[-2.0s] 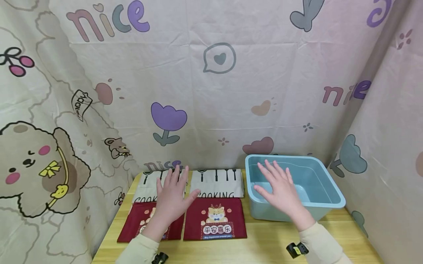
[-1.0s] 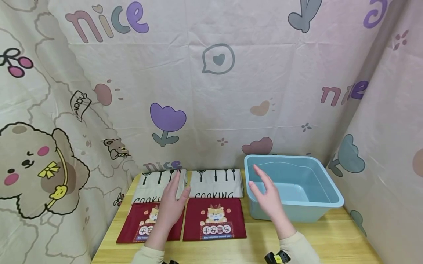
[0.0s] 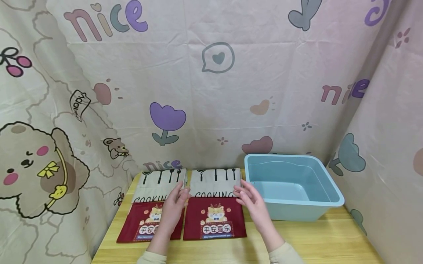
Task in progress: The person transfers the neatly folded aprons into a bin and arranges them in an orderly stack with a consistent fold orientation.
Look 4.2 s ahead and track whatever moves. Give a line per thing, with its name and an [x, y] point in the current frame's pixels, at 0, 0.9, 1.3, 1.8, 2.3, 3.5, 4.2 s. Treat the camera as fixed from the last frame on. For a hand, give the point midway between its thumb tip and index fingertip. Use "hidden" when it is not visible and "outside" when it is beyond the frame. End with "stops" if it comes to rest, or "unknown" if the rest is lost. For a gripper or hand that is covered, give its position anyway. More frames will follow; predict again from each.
left hand: [179, 187] [179, 197] [180, 202] [180, 207] [178, 209] [179, 213] [182, 213]
right hand: [237, 187] [235, 202] [237, 207] [241, 214] [245, 216] stops

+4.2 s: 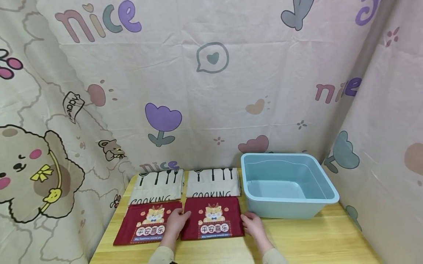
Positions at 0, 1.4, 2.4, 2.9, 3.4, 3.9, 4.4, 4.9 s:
folded red apron with cartoon print: [213, 218] [212, 217] [210, 218] [208, 219] [202, 213] [197, 208] [193, 201] [195, 195]
left hand: [179, 214] [179, 213] [177, 216] [175, 216] [167, 208] [160, 204] [156, 199] [156, 192]
right hand: [240, 217] [238, 218] [233, 215] [231, 215] [228, 210] [225, 206] [222, 200] [225, 193]

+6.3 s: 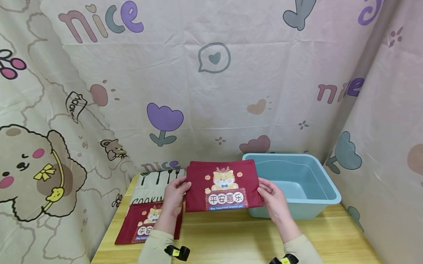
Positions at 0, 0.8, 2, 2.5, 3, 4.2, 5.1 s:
folded red apron with cartoon print: [223, 186] [243, 182] [272, 182] [281, 175] [284, 173] [285, 173] [277, 191]
left hand: [184, 181] [205, 178] [234, 177] [243, 170] [247, 165] stops
right hand: [255, 185] [275, 180] [303, 178] [311, 173] [314, 169] stops

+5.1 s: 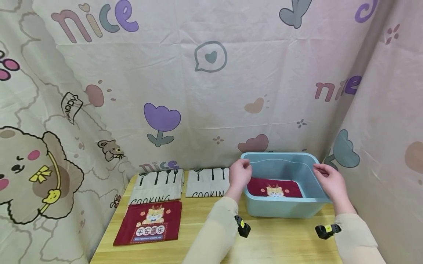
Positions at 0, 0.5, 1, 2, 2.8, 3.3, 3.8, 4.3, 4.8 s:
left hand: [247, 164] [251, 166] [249, 174] [235, 180] [215, 187] [199, 185] [184, 186] [176, 190] [172, 196]
right hand: [313, 169] [304, 170] [294, 175] [270, 183] [247, 188] [233, 188] [221, 190] [216, 198] [214, 203]

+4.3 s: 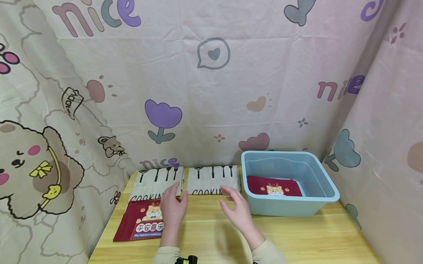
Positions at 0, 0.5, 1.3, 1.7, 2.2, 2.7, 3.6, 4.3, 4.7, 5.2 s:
folded red apron with cartoon print: [149, 219] [149, 219] [149, 219] [149, 219] [149, 219] [149, 219] [149, 218] [157, 219] [168, 218] [180, 216]
left hand: [177, 188] [173, 193] [159, 201] [149, 207] [140, 212] [140, 216] [126, 222] [137, 225] [148, 223] [160, 223]
right hand: [217, 196] [215, 201] [211, 208] [206, 212] [203, 214] [197, 217] [192, 220] [193, 216] [199, 214] [205, 210]

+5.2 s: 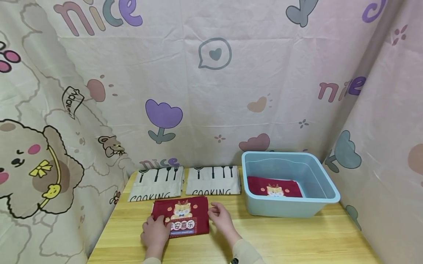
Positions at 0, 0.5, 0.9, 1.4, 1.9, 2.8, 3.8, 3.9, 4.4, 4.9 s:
left hand: [160, 223] [159, 220] [152, 216] [146, 215] [147, 215] [147, 216] [148, 218] [149, 218] [150, 217] [149, 214]

